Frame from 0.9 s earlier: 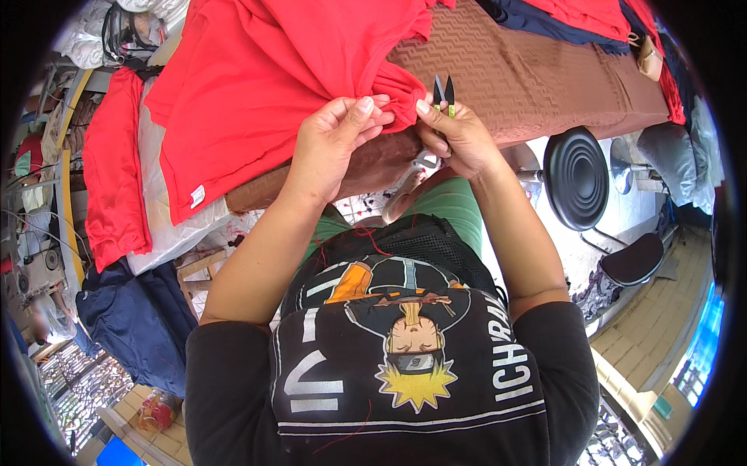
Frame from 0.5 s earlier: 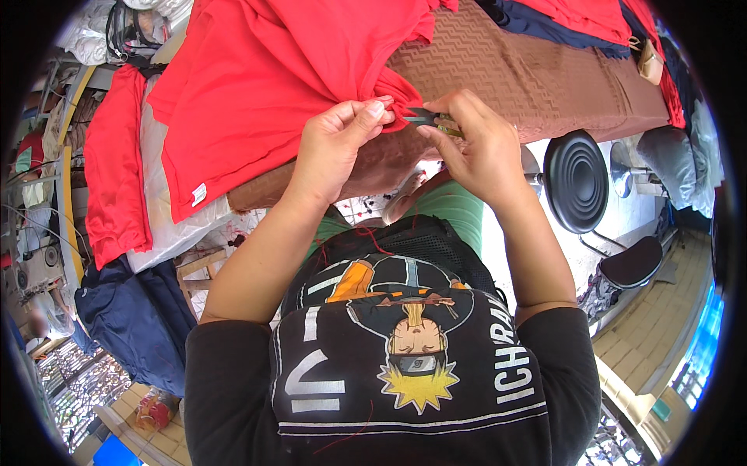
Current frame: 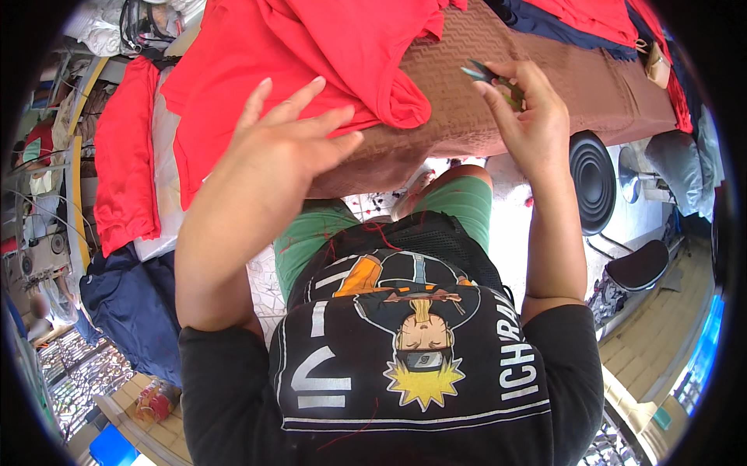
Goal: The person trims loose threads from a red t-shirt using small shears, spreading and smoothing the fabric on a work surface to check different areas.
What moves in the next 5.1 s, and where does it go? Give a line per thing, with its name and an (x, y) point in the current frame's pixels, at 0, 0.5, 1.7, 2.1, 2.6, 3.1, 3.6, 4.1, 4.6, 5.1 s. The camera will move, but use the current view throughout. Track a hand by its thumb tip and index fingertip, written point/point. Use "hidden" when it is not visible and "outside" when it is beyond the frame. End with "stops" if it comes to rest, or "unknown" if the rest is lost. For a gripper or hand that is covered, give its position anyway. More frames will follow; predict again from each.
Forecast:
red t-shirt: (298, 64) (298, 64) outside outside (333, 81) (348, 79) (344, 80) (336, 80) (337, 82) (346, 81)
small black thread shears: (495, 80) (517, 80) hidden hidden (582, 95) (430, 123) (411, 132) (404, 136) (444, 141) (518, 66)
left hand: (313, 154)/(354, 146) (397, 31)/outside (131, 19)/(112, 31) unknown
right hand: (481, 86)/(495, 76) (499, 82)/(510, 68) unknown

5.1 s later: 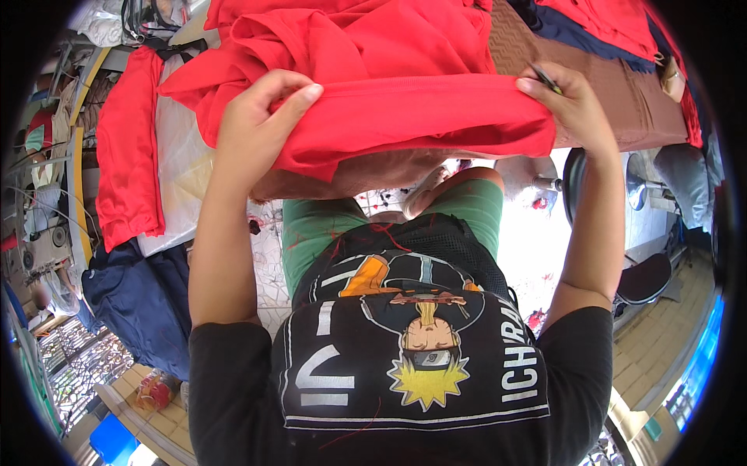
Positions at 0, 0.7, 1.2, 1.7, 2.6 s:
red t-shirt: (368, 82) (350, 64) (344, 67) (330, 81) (339, 71)
small black thread shears: (546, 80) (417, 85) (402, 91) (418, 94) (508, 75)
left hand: (312, 94)/(310, 89) (376, 99)/(369, 95) (369, 93)/(370, 91) (235, 165)/(238, 176) (308, 107)/(307, 91)
right hand: (519, 88)/(520, 84) (404, 90)/(406, 73) (400, 97)/(398, 84) (391, 98)/(402, 79) (481, 64)/(485, 54)

